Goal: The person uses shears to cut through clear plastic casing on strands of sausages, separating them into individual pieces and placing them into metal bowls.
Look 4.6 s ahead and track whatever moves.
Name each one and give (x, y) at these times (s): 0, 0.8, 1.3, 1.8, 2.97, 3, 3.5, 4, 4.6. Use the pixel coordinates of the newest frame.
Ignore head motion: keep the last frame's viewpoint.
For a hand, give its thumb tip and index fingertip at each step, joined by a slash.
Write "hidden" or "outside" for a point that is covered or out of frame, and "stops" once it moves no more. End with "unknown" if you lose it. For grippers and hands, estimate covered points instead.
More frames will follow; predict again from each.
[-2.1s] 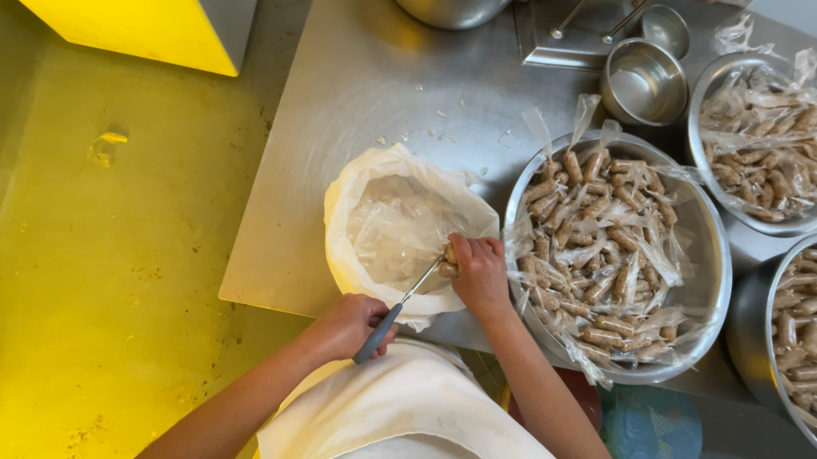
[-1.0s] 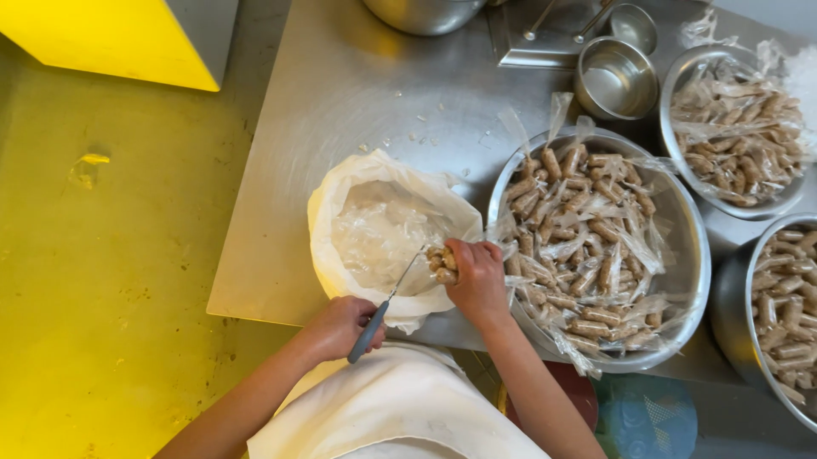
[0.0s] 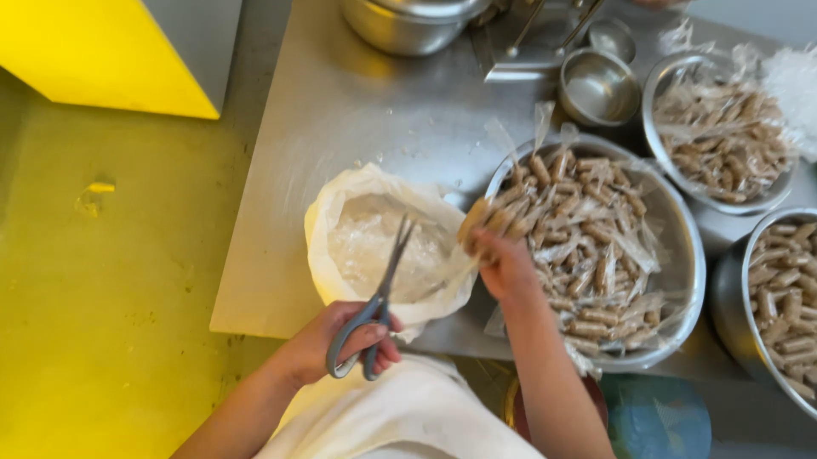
grey-handled scissors: (380, 297) (428, 311) (430, 310) (423, 307) (409, 310) (409, 308) (386, 309) (412, 294) (449, 276)
bunch of plastic-cased sausages: (492, 224) (477, 224) (480, 227) (478, 228) (468, 239) (467, 238) (495, 255) hidden hidden
left hand: (387, 328)/(395, 333) (437, 331)/(439, 348) (436, 333)/(439, 348) (434, 325)/(433, 343) (414, 331)/(418, 348) (414, 330)/(418, 347) (394, 321)/(397, 337) (418, 303)/(423, 321) (457, 285)/(462, 299)
right hand: (475, 232)/(479, 224) (472, 218)/(468, 208) (476, 219)/(473, 210) (482, 219)/(479, 213) (462, 232)/(466, 230) (461, 232)/(465, 230) (477, 252)/(499, 245) (634, 241)/(637, 226) (645, 210)/(654, 195)

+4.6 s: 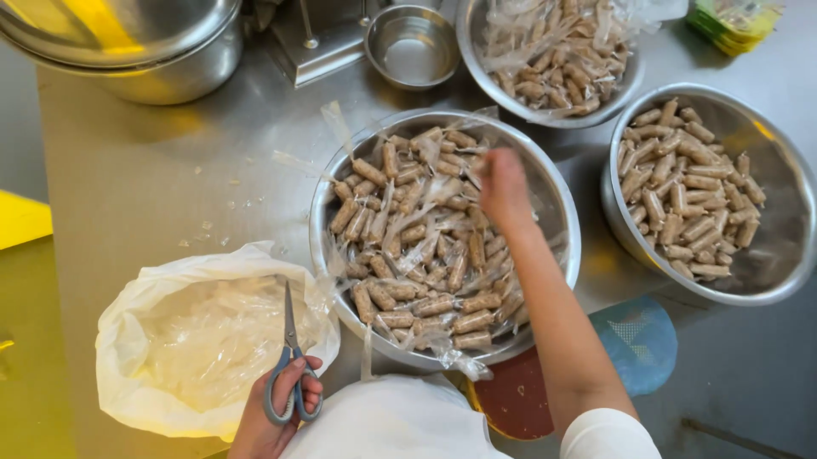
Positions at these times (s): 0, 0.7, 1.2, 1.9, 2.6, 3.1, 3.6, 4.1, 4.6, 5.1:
grey-handled scissors: (291, 349) (293, 342) (282, 346) (285, 348) (267, 385) (242, 418) (237, 415) (235, 419) (213, 415) (216, 432)
bunch of plastic-cased sausages: hidden (484, 178) (530, 195) (419, 197) (335, 274) (303, 312) (285, 337) (289, 335) (287, 344) (282, 267)
left hand: (300, 358)/(319, 364) (305, 348)/(323, 354) (295, 354)/(312, 358) (300, 357)/(314, 362) (276, 421)/(266, 429) (245, 457)/(237, 452) (236, 455)/(236, 457) outside/(237, 451) (217, 447)/(225, 450) (223, 458)/outside
right hand: (488, 175)/(488, 158) (484, 201)/(484, 199) (501, 211)/(531, 182) (429, 203)/(422, 181) (322, 299)/(320, 270) (300, 347)/(301, 312) (289, 371)/(287, 339) (294, 359)/(298, 334) (296, 367)/(295, 341) (276, 257)/(279, 248)

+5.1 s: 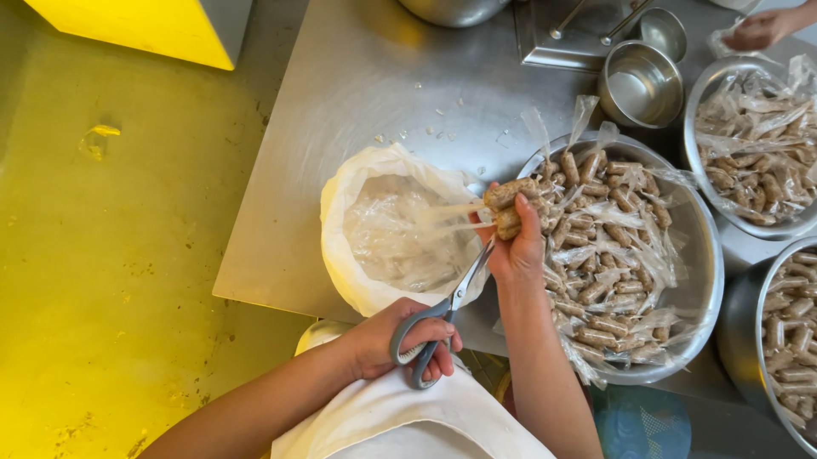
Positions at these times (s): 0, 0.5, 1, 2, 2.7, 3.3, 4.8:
grey-handled scissors: (448, 305) (444, 306) (444, 303) (432, 292) (417, 301) (439, 281) (462, 269)
bunch of plastic-cased sausages: (512, 207) (511, 217) (499, 226) (491, 236) (507, 258) hidden hidden
left hand: (453, 327)/(453, 351) (454, 333)/(451, 349) (452, 329)/(450, 342) (440, 313)/(437, 328) (426, 313)/(428, 331) (444, 293)/(446, 310) (473, 284)/(476, 295)
right hand: (519, 197)/(515, 191) (520, 209)/(515, 202) (508, 216)/(499, 211) (492, 224)/(496, 223) (500, 253)/(509, 247) (623, 298)/(616, 280) (598, 257)/(600, 236)

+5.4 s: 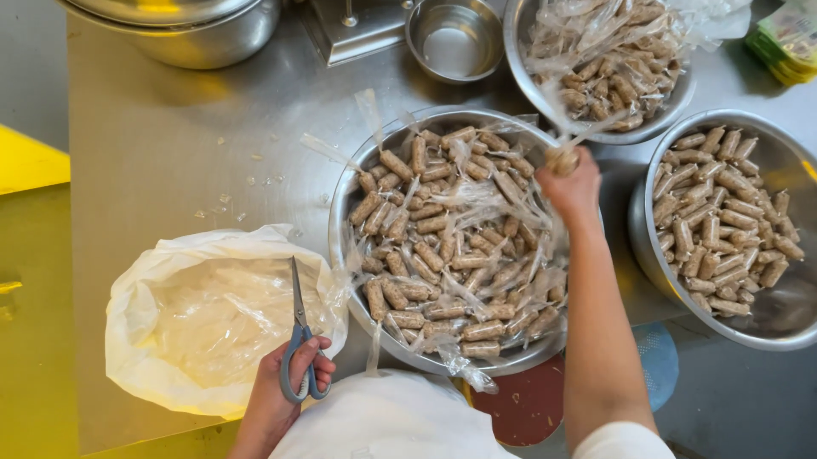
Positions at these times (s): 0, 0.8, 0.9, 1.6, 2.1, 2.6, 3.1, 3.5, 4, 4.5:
grey-handled scissors: (301, 329) (298, 321) (294, 322) (291, 373) (243, 394) (242, 408) (232, 405) (230, 415) (223, 414) (225, 426)
bunch of plastic-cased sausages: (560, 161) (509, 161) (523, 175) (384, 284) (302, 311) (301, 316) (301, 322) (294, 327) (291, 331) (293, 344)
left hand: (315, 339)/(329, 345) (313, 334)/(325, 342) (310, 337)/(323, 340) (282, 416)/(281, 412) (249, 433)/(250, 430) (243, 448)/(235, 442) (231, 448)/(231, 446) outside/(227, 451) (221, 456)/(232, 453) outside
right hand: (544, 172)/(558, 157) (505, 178)/(521, 161) (509, 187)/(539, 170) (359, 313)/(375, 274) (291, 348)/(296, 303) (288, 351)/(290, 303) (296, 349)/(296, 310) (283, 358)/(286, 318) (286, 356)/(286, 321) (292, 367)/(286, 338)

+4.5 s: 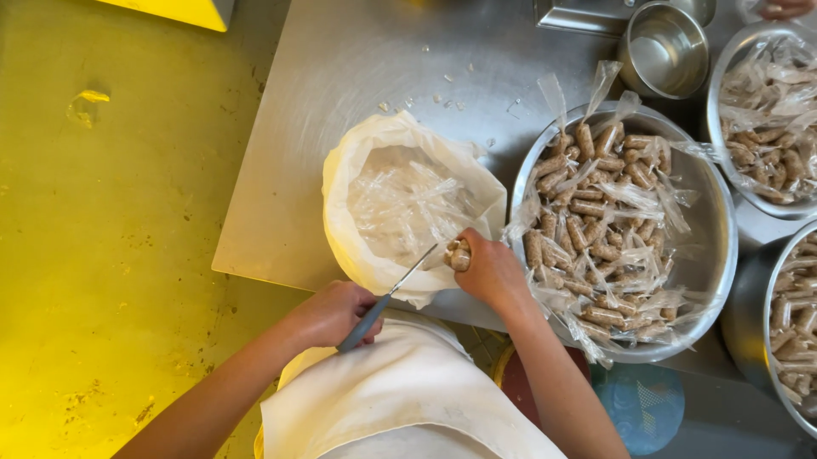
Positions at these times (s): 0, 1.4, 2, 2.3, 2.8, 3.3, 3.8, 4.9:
grey-handled scissors: (387, 297) (456, 293) (449, 284) (449, 286) (442, 268) (434, 273) (417, 254) (484, 249)
bunch of plastic-cased sausages: (458, 255) (520, 195) (514, 201) (519, 202) (505, 211) (506, 217) outside hidden
left hand: (383, 325)/(377, 328) (461, 319)/(461, 337) (453, 307)/(451, 323) (455, 316)/(455, 330) (450, 291)/(449, 305) (442, 292)/(440, 310) (424, 272)/(427, 285) (498, 268)/(496, 276)
right hand: (459, 273)/(456, 247) (525, 187)/(520, 174) (523, 190)/(518, 183) (532, 190)/(518, 182) (516, 197)/(504, 189) (514, 209)/(516, 205) (721, 267)/(727, 262) (608, 210)/(615, 185)

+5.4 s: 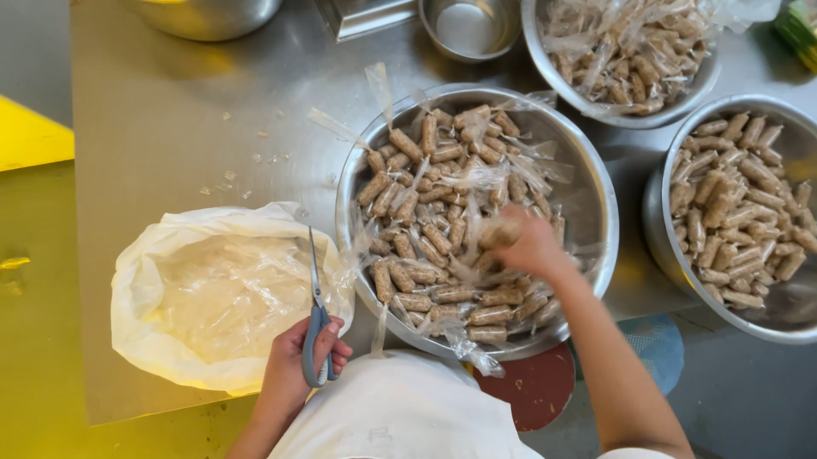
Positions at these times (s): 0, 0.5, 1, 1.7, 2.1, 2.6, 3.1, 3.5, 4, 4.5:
grey-handled scissors: (318, 307) (304, 316) (273, 361) (238, 383) (237, 376) (230, 376) (223, 381) (224, 376) (198, 413) (237, 379)
bunch of plastic-cased sausages: (500, 232) (424, 232) (356, 262) (296, 293) (287, 304) (279, 297) (288, 296) (287, 303) (278, 241) (304, 237)
left hand: (335, 322)/(345, 328) (320, 334)/(330, 334) (276, 404)/(270, 391) (237, 425)/(236, 414) (234, 417)/(232, 417) (227, 414)/(226, 410) (219, 424)/(231, 416) (228, 416)/(227, 417) (194, 456)/outside (247, 406)/(258, 419)
right hand: (496, 257)/(491, 219) (431, 248)/(435, 219) (344, 306)/(348, 258) (301, 321)/(296, 289) (291, 330)/(285, 296) (281, 323)/(275, 290) (301, 311)/(297, 290) (303, 303)/(294, 294) (259, 246)/(275, 218) (299, 230)/(295, 216)

